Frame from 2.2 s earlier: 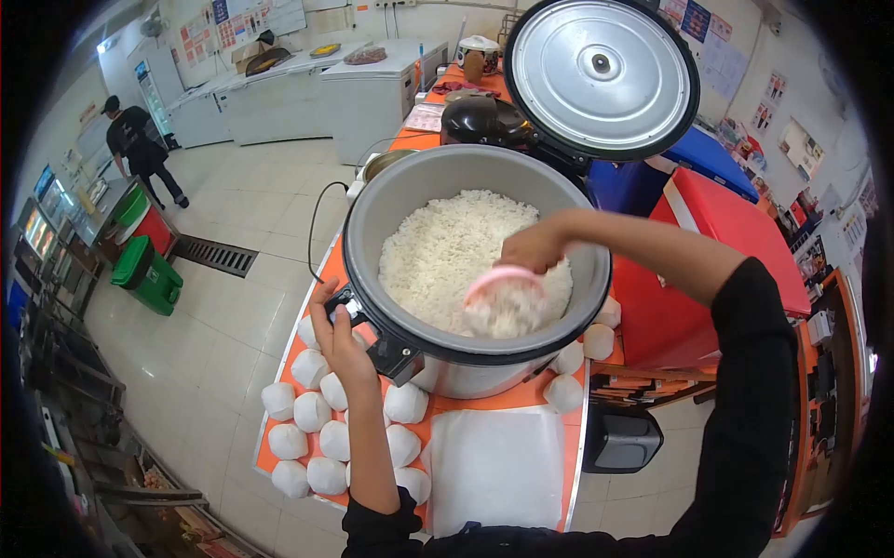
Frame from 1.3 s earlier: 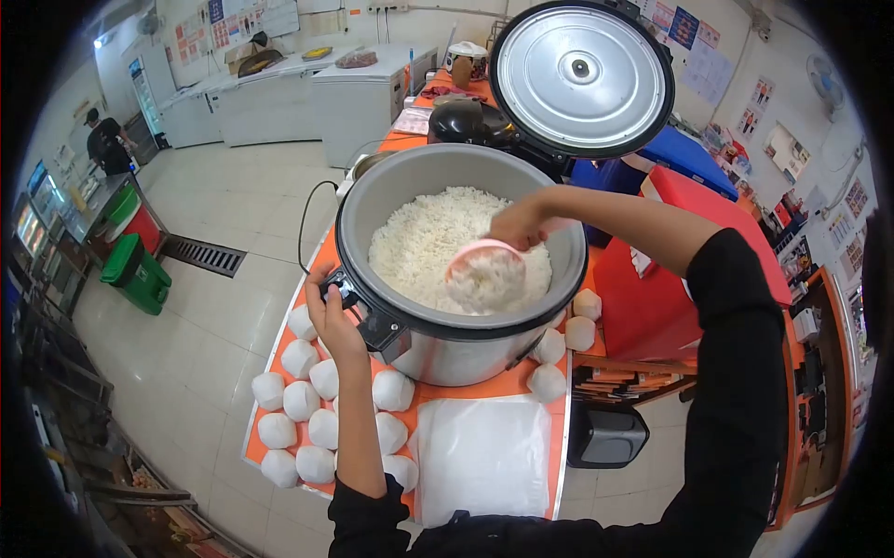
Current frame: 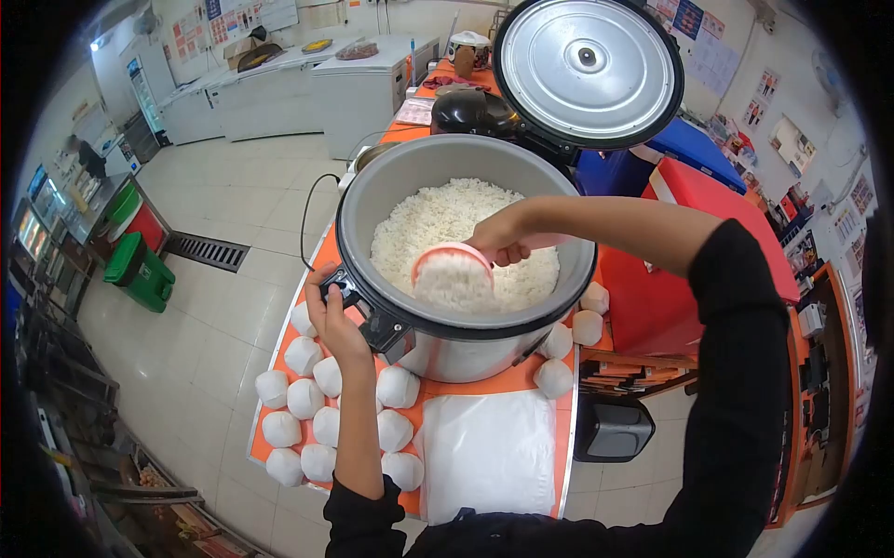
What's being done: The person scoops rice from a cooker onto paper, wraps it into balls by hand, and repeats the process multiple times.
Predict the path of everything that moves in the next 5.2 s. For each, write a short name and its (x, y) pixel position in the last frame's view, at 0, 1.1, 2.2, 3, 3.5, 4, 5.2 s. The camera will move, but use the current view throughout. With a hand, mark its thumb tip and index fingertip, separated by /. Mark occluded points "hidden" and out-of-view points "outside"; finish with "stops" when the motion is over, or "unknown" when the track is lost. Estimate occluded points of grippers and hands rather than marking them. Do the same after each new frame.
pink plastic rice scoop: (455, 271) (567, 383) (542, 363) (515, 276) stops
white rice wrapping paper: (487, 453) (487, 453) (487, 453) (487, 454) (488, 457) (488, 447) (494, 476)
round portion of rice: (454, 282) (564, 395) (504, 468) (504, 468) (504, 468) (504, 468) hidden
left hand: (333, 287)/(334, 265) (486, 491)/(476, 470) (457, 512)/(455, 490) (476, 511)/(470, 502) (442, 507)/(446, 509) (466, 484)/(459, 469) (498, 497)/(484, 479)
right hand: (466, 260)/(471, 273) (567, 384)/(548, 388) (564, 388)/(574, 359) (505, 503)/(499, 495) (559, 493)/(557, 492) (538, 440)/(544, 426) (500, 485)/(500, 468)

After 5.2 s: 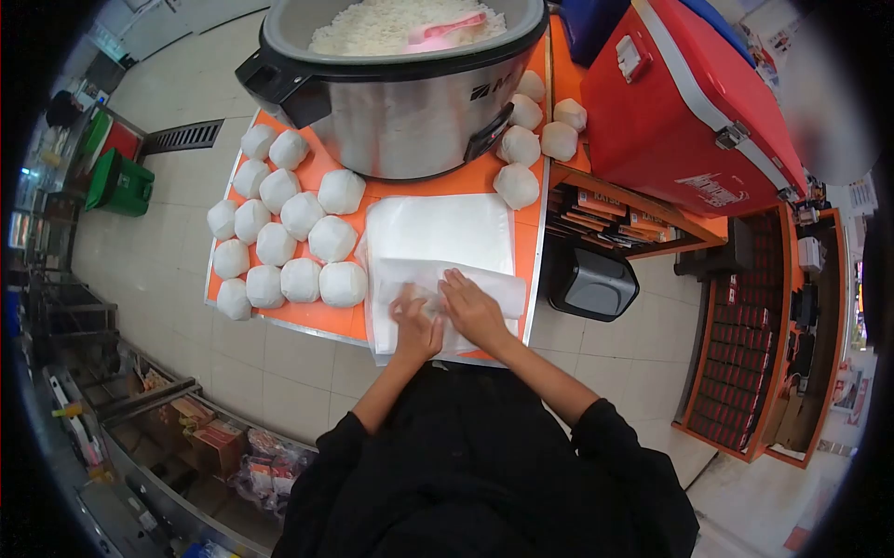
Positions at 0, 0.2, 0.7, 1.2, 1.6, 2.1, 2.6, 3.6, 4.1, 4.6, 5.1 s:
pink plastic rice scoop: (439, 35) (439, 35) (439, 35) (439, 35) (439, 35) (439, 35) (439, 35) (418, 52) outside (448, 51) outside
white rice wrapping paper: (446, 296) (445, 295) (449, 282) (452, 279) (449, 282) (453, 272) (525, 155) (527, 112) stops
left hand: (445, 318)/(428, 293) (441, 315)/(430, 282) (420, 292)/(416, 270) (426, 270)/(439, 256) (435, 300)/(425, 265) (460, 280)/(444, 248) (462, 244)/(425, 204) (385, 254)/(376, 225) (236, 64)/(234, 50) stops
right hand: (447, 302)/(445, 279) (450, 319)/(455, 290) (479, 297)/(496, 261) (479, 277)/(476, 274) (472, 299)/(477, 271) (449, 283)/(474, 242) (528, 155)/(542, 143) (438, 28)/(426, 23) outside (439, 22)/(465, 27) outside

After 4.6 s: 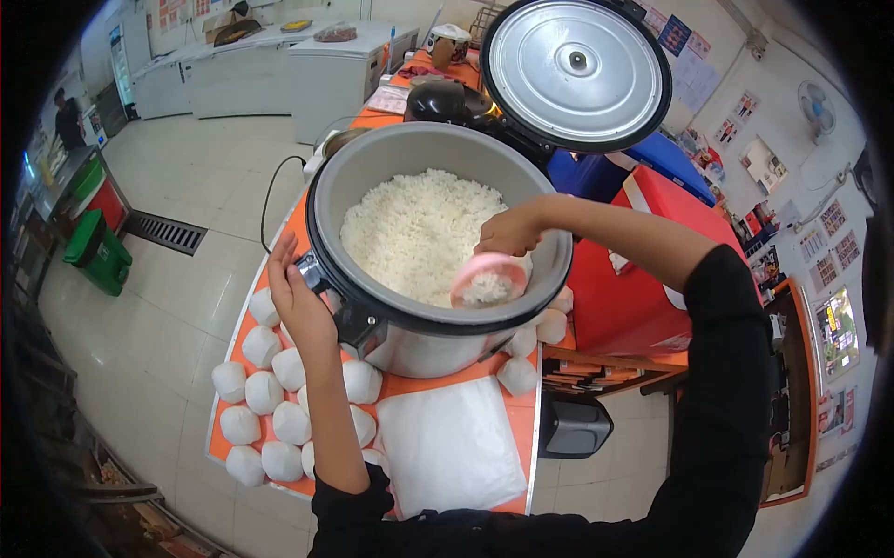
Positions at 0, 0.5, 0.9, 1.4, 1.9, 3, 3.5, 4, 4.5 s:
pink plastic rice scoop: (489, 278) (485, 198) (471, 289) (436, 288) (544, 326) (472, 416) (490, 257) stops
round portion of rice: hidden hidden hidden (435, 298) (542, 336) (450, 451) stops
left hand: (289, 266)/(291, 236) (290, 266)/(291, 239) (289, 267)/(292, 241) (290, 268)/(296, 243) (444, 473)/(441, 461) (439, 510)/(414, 477) (428, 510)/(428, 502) (446, 510)/(435, 501) (416, 516)/(421, 511)
right hand: (485, 248)/(505, 253) (499, 199)/(488, 193) (475, 260)/(491, 274) (441, 259)/(474, 273) (564, 323)/(549, 339) (509, 444)/(509, 411) (457, 469)/(451, 454) (477, 512)/(469, 506) (528, 495)/(514, 490)

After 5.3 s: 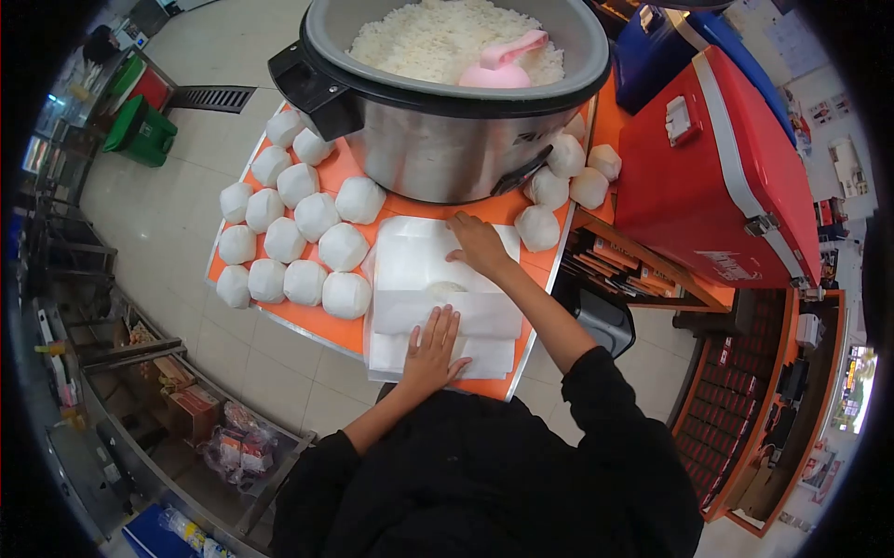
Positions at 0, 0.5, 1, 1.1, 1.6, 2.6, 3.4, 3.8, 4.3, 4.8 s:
pink plastic rice scoop: (499, 67) (499, 67) (499, 67) (499, 67) (499, 67) (499, 67) (499, 67) (494, 76) outside (462, 41)
white rice wrapping paper: (444, 286) (447, 295) (450, 313) (450, 315) (445, 303) (451, 303) (343, 268) (280, 200) (264, 190) (264, 190)
left hand: (468, 356)/(455, 315) (482, 351)/(453, 304) (445, 343)/(439, 315) (441, 345)/(439, 316) (411, 317)/(414, 309) (434, 320)/(428, 284) (348, 257)/(338, 253) (284, 187)/(262, 193) (267, 72)/(259, 62) (265, 52)/(271, 31)
right hand: (449, 249)/(453, 228) (450, 275)/(441, 259) (439, 328)/(441, 304) (439, 338)/(439, 309) (480, 319)/(491, 290) (469, 323)/(481, 294) (379, 310)/(384, 253) (503, 47)/(482, 24) outside (456, 17)/(459, 23)

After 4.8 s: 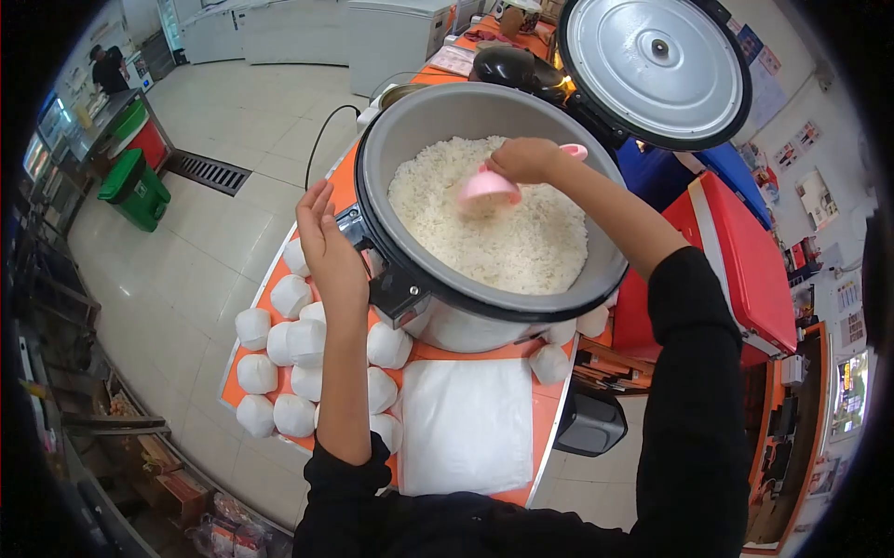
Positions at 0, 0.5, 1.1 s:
pink plastic rice scoop: (490, 188) (532, 257) (481, 197)
right hand: (496, 173)/(495, 175) (526, 232)/(542, 244) (506, 174)/(514, 184)

